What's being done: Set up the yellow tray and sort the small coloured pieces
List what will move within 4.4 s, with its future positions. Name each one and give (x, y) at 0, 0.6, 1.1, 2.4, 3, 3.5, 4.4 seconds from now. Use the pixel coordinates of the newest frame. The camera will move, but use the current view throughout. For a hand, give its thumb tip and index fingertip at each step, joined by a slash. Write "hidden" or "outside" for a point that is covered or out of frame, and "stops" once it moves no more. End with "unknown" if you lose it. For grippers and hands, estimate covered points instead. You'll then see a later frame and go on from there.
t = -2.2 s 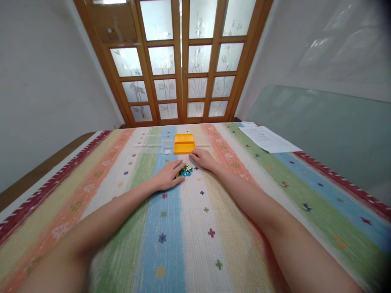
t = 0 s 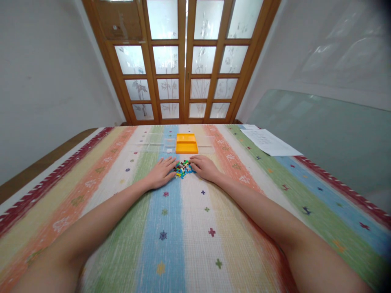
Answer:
small green piece: hidden (165, 162) (164, 161) (161, 160) (141, 149) hidden hidden
left hand: (176, 173)/(180, 162) (164, 165)/(168, 162) (164, 163)/(165, 163) (160, 161)/(161, 161) (140, 149)/(140, 147) (139, 148)/(140, 147) (150, 152)/(152, 150)
right hand: (191, 165)/(187, 163) (190, 164)/(189, 166) (190, 165)/(188, 167) (190, 165)/(189, 167) (190, 165)/(189, 167) (190, 165)/(189, 167) (192, 171)/(190, 172)

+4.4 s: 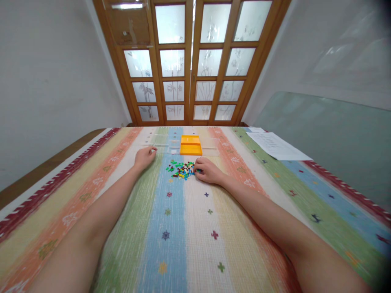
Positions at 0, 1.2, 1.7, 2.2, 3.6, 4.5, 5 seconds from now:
small blue piece: (195, 170) (206, 153) (212, 148) (204, 151) stops
small green piece: hidden (170, 160) (171, 161) (171, 161) (169, 157) (145, 146) (146, 151)
left hand: (155, 152)/(156, 151) (169, 161)/(171, 160) (170, 162)/(172, 162) (170, 162)/(172, 162) (169, 159)/(171, 158) (146, 146)/(146, 145) (146, 147)/(145, 144)
right hand: (196, 173)/(194, 174) (207, 155)/(205, 154) (214, 151)/(211, 148) (213, 153)/(210, 148) (204, 158)/(201, 158) stops

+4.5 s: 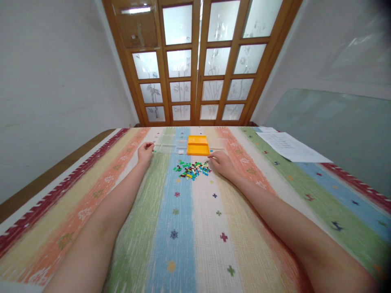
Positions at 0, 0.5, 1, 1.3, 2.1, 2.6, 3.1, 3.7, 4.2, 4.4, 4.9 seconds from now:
small green piece: hidden hidden (175, 169) (174, 167) (175, 162) (160, 148) (154, 149) hidden hidden hidden hidden
small green piece: hidden hidden hidden hidden hidden hidden hidden (178, 165) (179, 165) (177, 164) (166, 143)
left hand: (154, 146)/(154, 145) (153, 147)/(153, 144) (171, 158)/(173, 157) (174, 168)/(173, 168) (175, 167)/(176, 166) (161, 150)/(161, 149) (153, 147)/(154, 145) (174, 162)/(175, 162) (177, 167)/(179, 168) (177, 165)/(178, 166) (166, 143)/(167, 143)
right hand: (211, 159)/(208, 159) (211, 159)/(208, 160) (211, 160)/(207, 161) (211, 160)/(207, 161) (207, 166)/(204, 168) stops

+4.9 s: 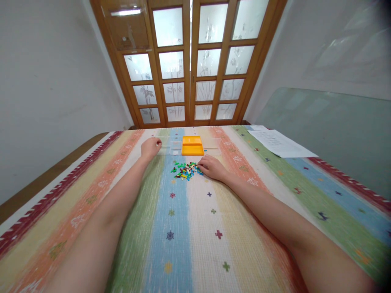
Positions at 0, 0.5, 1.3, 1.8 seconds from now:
left hand: (160, 145)/(161, 145) (166, 151)/(168, 148) (176, 165)/(177, 164) (172, 159)/(174, 159)

